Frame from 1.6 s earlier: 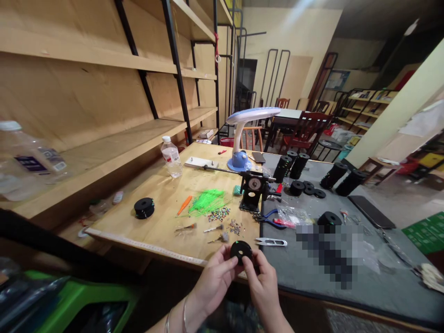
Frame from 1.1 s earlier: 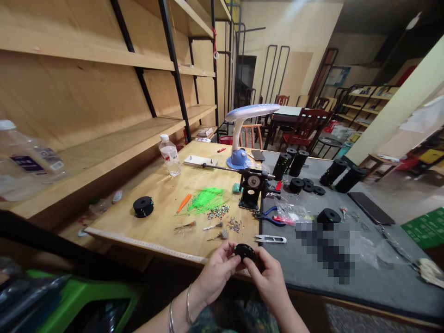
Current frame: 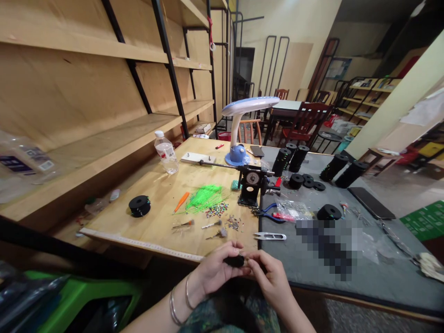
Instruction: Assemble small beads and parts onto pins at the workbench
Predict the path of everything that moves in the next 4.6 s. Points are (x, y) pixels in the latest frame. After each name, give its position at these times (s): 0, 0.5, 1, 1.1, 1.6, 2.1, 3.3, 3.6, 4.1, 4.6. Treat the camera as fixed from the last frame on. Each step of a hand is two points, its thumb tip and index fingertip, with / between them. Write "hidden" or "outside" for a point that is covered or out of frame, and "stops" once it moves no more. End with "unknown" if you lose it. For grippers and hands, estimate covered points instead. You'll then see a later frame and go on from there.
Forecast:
black foam spool: (235, 261) (238, 260) (246, 264) (246, 265) (245, 267) (248, 273) stops
left hand: (196, 252)/(198, 247) (192, 253)/(200, 236) (204, 266)/(200, 247) (204, 269)/(200, 249) (205, 272)/(201, 248) (201, 282)/(203, 238) (206, 280)/(207, 251) (203, 274)/(208, 247) (205, 274)/(208, 252) (203, 280)/(208, 253)
right hand: (206, 258)/(202, 261) (205, 254)/(204, 263) (210, 262)/(203, 260) (210, 260)/(204, 261) (210, 261)/(206, 269) (211, 257)/(211, 266) (213, 258)/(210, 265) (214, 263)/(208, 268) (213, 258)/(210, 266) (214, 259)/(212, 267)

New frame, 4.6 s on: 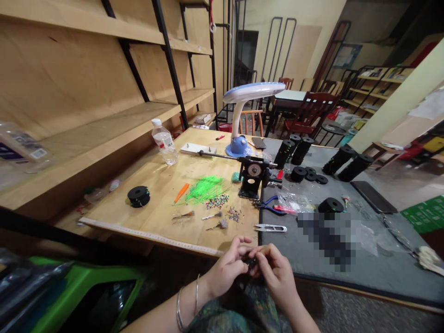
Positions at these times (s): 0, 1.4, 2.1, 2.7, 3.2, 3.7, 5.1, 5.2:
black foam spool: (249, 263) (242, 262) (245, 265) (242, 268) (240, 268) (237, 266) (216, 248) (217, 246)
left hand: (203, 269)/(208, 244) (208, 274)/(208, 247) (204, 275)/(210, 242) (200, 280)/(210, 246) (195, 274)/(206, 249) (195, 270)/(203, 250) (177, 259)/(186, 236) (178, 260)/(187, 236)
right hand: (214, 250)/(212, 258) (209, 261)/(207, 270) (209, 261)/(207, 271) (207, 262)/(206, 272) (206, 258)/(202, 265) (210, 254)/(206, 259) (204, 222)/(202, 225) (198, 228)/(198, 233)

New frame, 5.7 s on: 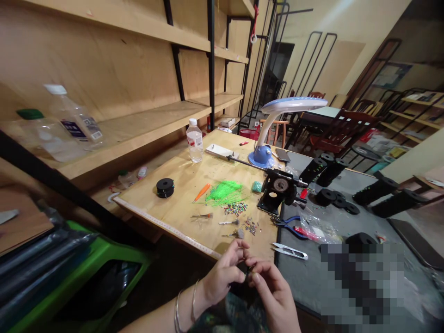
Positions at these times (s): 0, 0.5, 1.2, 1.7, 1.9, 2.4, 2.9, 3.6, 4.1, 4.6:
left hand: (194, 281)/(204, 249) (196, 286)/(205, 252) (197, 288)/(206, 253) (197, 286)/(205, 252) (197, 288)/(206, 253) (197, 288)/(205, 254) (197, 289)/(206, 254) (199, 291)/(208, 258) (198, 290)/(207, 257) (197, 285)/(208, 251)
right hand: (212, 272)/(209, 274) (212, 274)/(209, 277) (212, 275)/(210, 281) (214, 277)/(211, 281) (212, 276)/(209, 281) (212, 275)/(209, 282) (211, 277)/(208, 283) (209, 278)/(208, 286) (215, 271)/(209, 264) (211, 275)/(210, 283)

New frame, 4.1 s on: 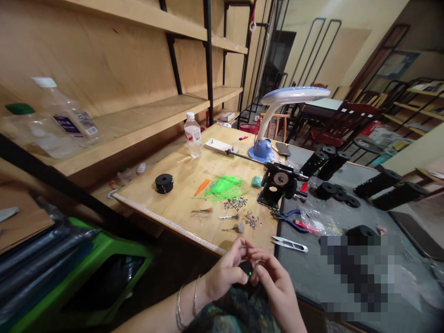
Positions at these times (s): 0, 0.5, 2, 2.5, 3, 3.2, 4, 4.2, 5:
black foam spool: (247, 273) (247, 272) (175, 190) (168, 166) (166, 179) (158, 183) (164, 178) stops
gray-headed bundle of wire pins: (239, 228) (239, 228) (239, 228) (239, 228) (239, 228) (239, 228) (252, 239) (247, 230) (244, 209)
left hand: (199, 283)/(207, 251) (197, 278)/(209, 245) (146, 201)/(136, 188) (130, 175)/(125, 166) (132, 178)/(123, 167) (132, 177)/(122, 165) (190, 226)/(196, 223) (187, 222)/(192, 218) (186, 233)/(191, 231)
right hand: (215, 264)/(209, 258) (212, 268)/(210, 275) unknown

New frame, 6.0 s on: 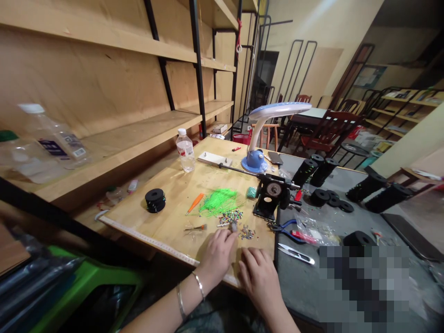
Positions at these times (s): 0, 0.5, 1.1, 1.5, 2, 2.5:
left hand: (186, 241)/(196, 233) (188, 234)/(199, 226) (187, 234)/(196, 228) (185, 238)/(195, 229) (181, 247)/(190, 240) (176, 255)/(186, 250)
right hand: (199, 260)/(196, 249) (218, 238)/(208, 225) (210, 226)/(202, 220) (219, 233)/(210, 227) (229, 251)/(219, 239) (232, 251)/(223, 242)

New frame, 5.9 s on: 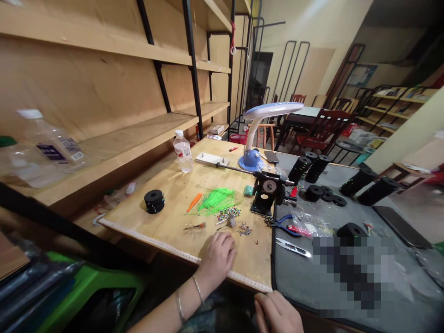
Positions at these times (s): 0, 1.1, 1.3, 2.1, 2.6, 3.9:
black foam spool: (354, 230) (401, 253) (420, 255) (273, 285) (284, 281) (319, 285)
left hand: (189, 247)/(193, 245) (191, 256)/(192, 255) (190, 256)/(191, 255) (223, 277)/(220, 271) (200, 253)/(202, 256) (177, 251)/(183, 257)
right hand: (216, 298)/(210, 301) (305, 232)/(306, 231) (314, 230)/(317, 231) (225, 292)/(235, 262) (233, 274)/(233, 275) (198, 289)/(199, 305)

